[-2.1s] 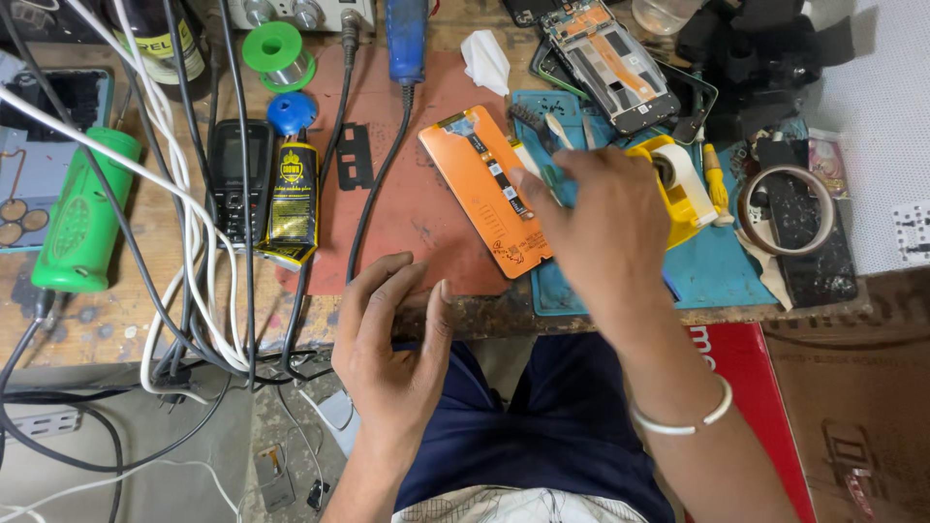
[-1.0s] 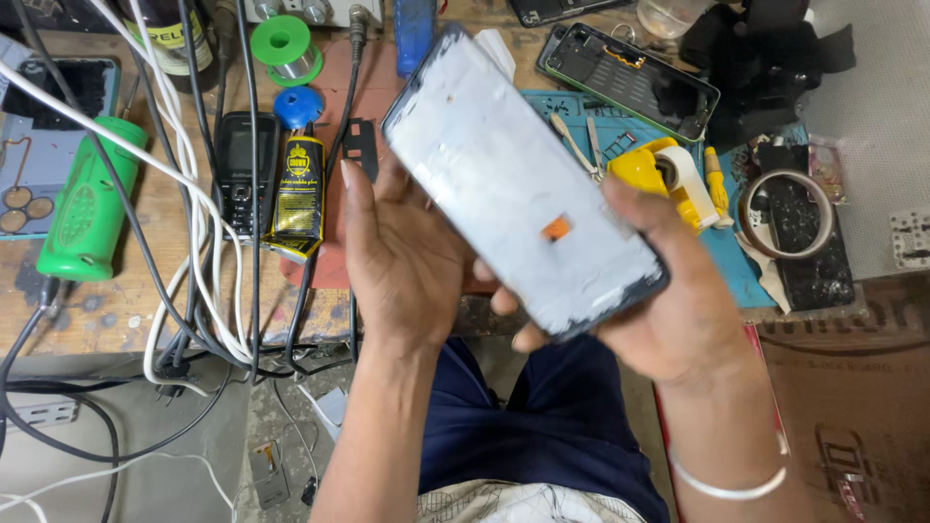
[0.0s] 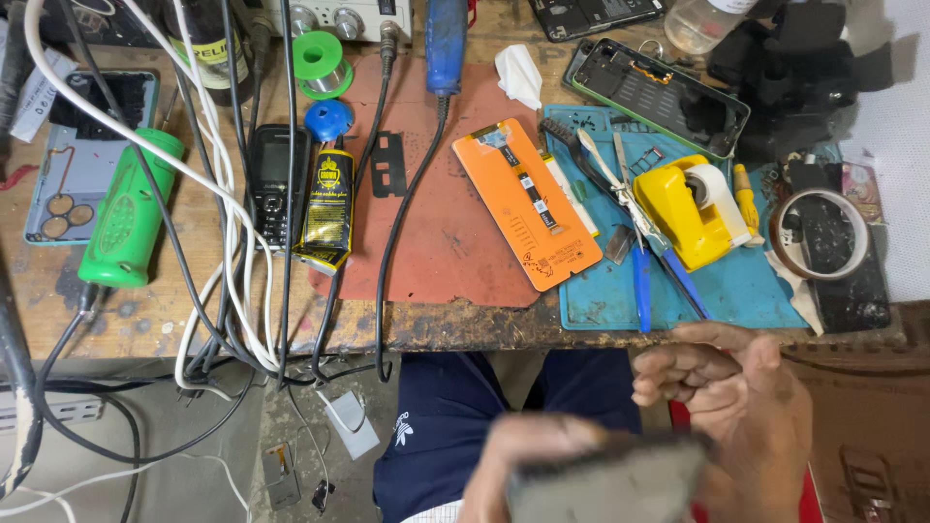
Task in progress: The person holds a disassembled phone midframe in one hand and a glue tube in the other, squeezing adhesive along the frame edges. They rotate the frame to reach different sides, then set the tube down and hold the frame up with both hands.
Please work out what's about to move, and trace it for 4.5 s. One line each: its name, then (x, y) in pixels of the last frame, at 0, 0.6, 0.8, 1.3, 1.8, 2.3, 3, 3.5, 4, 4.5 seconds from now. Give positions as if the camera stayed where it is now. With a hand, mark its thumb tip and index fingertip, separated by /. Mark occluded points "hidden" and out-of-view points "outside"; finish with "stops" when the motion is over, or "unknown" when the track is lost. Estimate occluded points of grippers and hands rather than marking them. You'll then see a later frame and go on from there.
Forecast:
silver and black phone midframe: (610, 487) (280, 303) (275, 313) (390, 331) (389, 310) (391, 303) (384, 310) (384, 314) stops
black and yellow glue tube: (327, 206) (327, 206) (327, 198) (539, 179) (498, 231) (482, 241) (486, 241) (537, 234) (563, 226) (558, 225)
left hand: (461, 361)/(590, 308) (117, 307)/(239, 225) (115, 314)/(228, 228) (272, 296)/(375, 224) (296, 293)/(415, 240) (309, 293)/(384, 239) (299, 298)/(411, 247) (297, 300)/(400, 229) stops
right hand: (776, 345)/(689, 330) (387, 281)/(392, 233) (354, 262)/(347, 224) (596, 202)/(562, 179) (491, 267)/(504, 222) (473, 265)/(491, 227) (474, 263)/(485, 232) (528, 250)/(536, 212) (554, 236)/(566, 216) (559, 249)/(549, 200)

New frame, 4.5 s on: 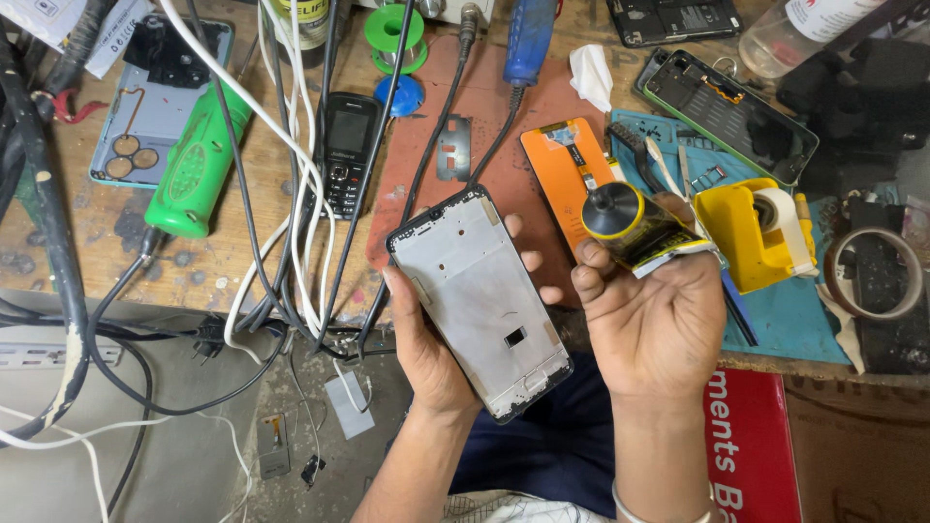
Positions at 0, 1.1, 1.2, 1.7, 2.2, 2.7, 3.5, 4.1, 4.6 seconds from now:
silver and black phone midframe: (478, 302) (478, 306) (477, 307) (476, 305) (464, 304) (467, 308) (458, 313) stops
black and yellow glue tube: (642, 232) (589, 110) (587, 111) (607, 137) (597, 276) (598, 296) (496, 280) stops
left hand: (377, 273)/(486, 214) (379, 276)/(478, 215) (382, 277)/(480, 217) (381, 279)/(476, 217) (360, 295)/(446, 224) (360, 298)/(460, 228) (369, 282)/(436, 238) stops
right hand: (666, 257)/(659, 204) (580, 110)/(600, 85) (579, 108)/(598, 87) (600, 157)/(623, 122) (585, 300)/(619, 272) (586, 317)/(618, 273) (492, 305)/(527, 264) (491, 299)/(522, 263) (495, 297)/(525, 262)

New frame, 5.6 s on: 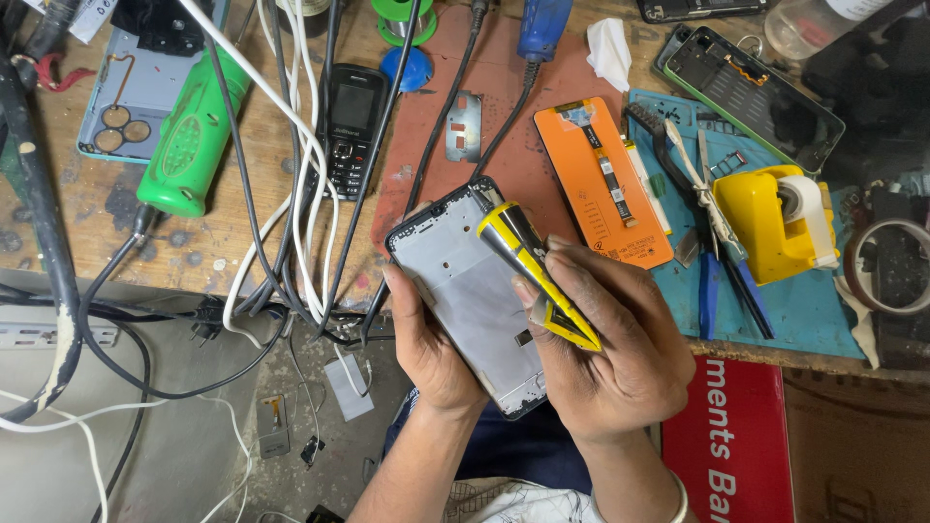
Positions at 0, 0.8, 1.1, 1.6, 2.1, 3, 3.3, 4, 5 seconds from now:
silver and black phone midframe: (477, 298) (476, 296) (476, 296) (351, 253) (403, 352) (411, 366) (410, 359) (421, 369) (425, 373)
black and yellow glue tube: (536, 270) (544, 264) (545, 264) (610, 267) (545, 250) (526, 256) (527, 261) (548, 276) (580, 303)
left hand: (384, 273)/(449, 225) (385, 276)/(445, 223) (385, 275)/(450, 226) (266, 352)/(284, 188) (429, 410)/(328, 343) (437, 413)/(346, 361) (449, 404)/(347, 359) (460, 423)/(347, 364) (463, 437)/(359, 360)
right hand: (524, 288)/(559, 253) (528, 281)/(567, 250) (532, 279)/(570, 252) (597, 274)/(625, 252) (528, 246)/(551, 226) (508, 252)/(531, 228) (511, 258)/(533, 234) (530, 271)/(552, 251) (563, 295)/(581, 272)

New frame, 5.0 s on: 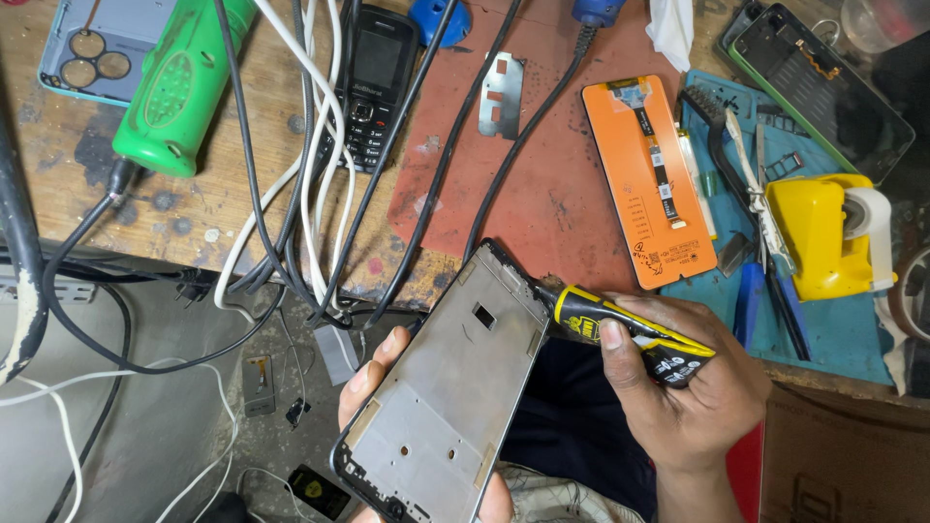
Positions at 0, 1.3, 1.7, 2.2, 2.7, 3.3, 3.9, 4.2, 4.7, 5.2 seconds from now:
silver and black phone midframe: (443, 389) (532, 389) (524, 413) (518, 415) (503, 385) (502, 387) (503, 387) (507, 389) (515, 393) (520, 398)
black and yellow glue tube: (628, 333) (644, 416) (601, 473) (639, 494) (623, 298) (606, 312) (602, 312) (606, 317) (611, 330) (615, 353)
left hand: (482, 463)/(371, 369) (434, 389)/(492, 345) (413, 378)/(505, 354) (439, 368)/(530, 354) (431, 360)/(483, 305) (432, 360)/(481, 313) (435, 359)/(481, 314) (441, 359)/(488, 310) (461, 375)/(485, 312) (465, 381)/(491, 314)
right hand: (608, 321)/(631, 297) (690, 406)/(645, 363) (607, 469)/(586, 423) (661, 495)/(644, 435) (609, 303)/(644, 280) (589, 308)/(621, 283) (585, 308)/(617, 285) (585, 313)/(621, 289) (591, 322)/(627, 300) (594, 342)/(628, 319)

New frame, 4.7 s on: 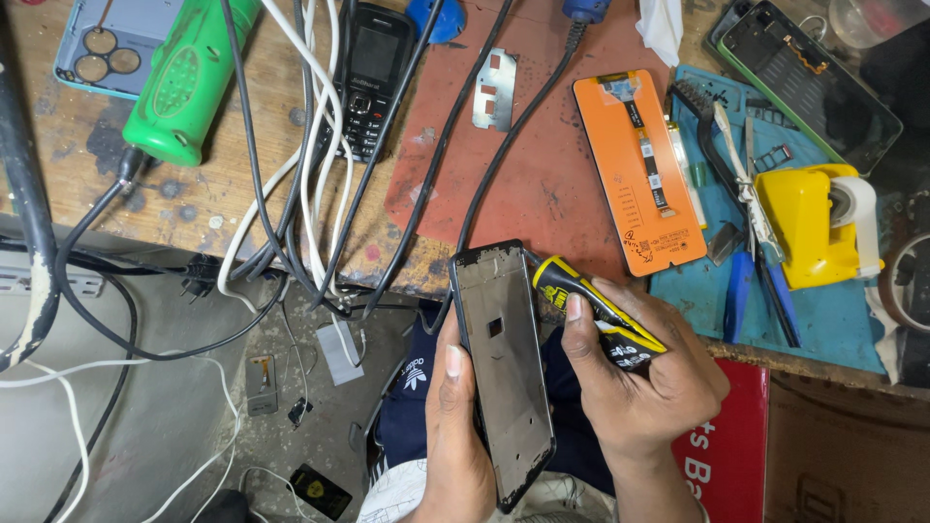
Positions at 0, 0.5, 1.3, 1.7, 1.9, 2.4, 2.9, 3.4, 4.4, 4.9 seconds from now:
silver and black phone midframe: (503, 372) (506, 375) (513, 373) (558, 338) (555, 335) (558, 334) (556, 334) (559, 334) (545, 226) (435, 209)
black and yellow glue tube: (593, 308) (597, 329) (695, 397) (570, 347) (558, 342) (556, 341) (553, 351) (561, 373) (788, 294) (649, 244)
left hand: (449, 353)/(475, 297) (452, 356)/(480, 297) (443, 349)/(530, 315) (489, 328)/(546, 304) (489, 330)/(532, 308) (492, 328)/(533, 302) (491, 326)/(537, 312) (490, 327)/(542, 329) (462, 223)/(559, 184) (363, 239)/(434, 158)
right hand: (575, 301)/(609, 278) (577, 319)/(609, 296) (672, 381)/(685, 354) (550, 348)/(585, 312) (537, 340)/(568, 309) (536, 339)/(562, 308) (531, 345)/(560, 312) (534, 365)/(567, 337) (744, 279)/(798, 269) (625, 250)/(661, 220)

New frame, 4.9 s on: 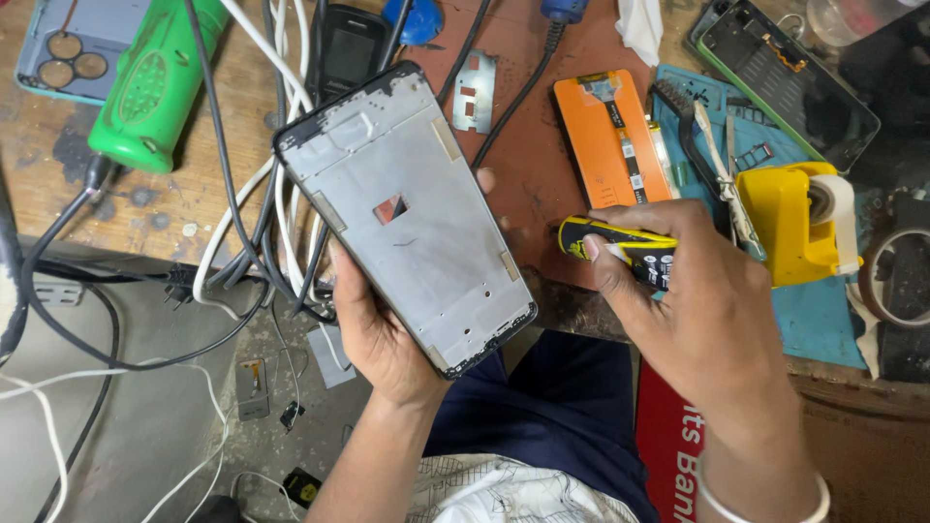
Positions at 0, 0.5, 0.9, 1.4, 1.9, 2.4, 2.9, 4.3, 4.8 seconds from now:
silver and black phone midframe: (405, 218) (405, 219) (457, 263) (458, 261) (457, 262) stops
black and yellow glue tube: (622, 250) (606, 305) (613, 239) (575, 255) (569, 258) (566, 266) (573, 284) (581, 291) (585, 305)
left hand: (330, 251)/(405, 167) (333, 245)/(415, 170) (397, 288)/(434, 209) (398, 291)/(421, 201) (401, 290)/(424, 201) (402, 289)/(419, 198) (404, 291)/(423, 203) (400, 292)/(415, 201) (404, 294)/(415, 200)
right hand: (598, 256)/(633, 226) (585, 294)/(619, 268) (591, 244)/(622, 217) (550, 248)/(577, 232) (544, 251)/(577, 234) (541, 257)/(573, 240) (546, 275)/(580, 256) (559, 281)/(581, 267) (563, 296)/(588, 278)

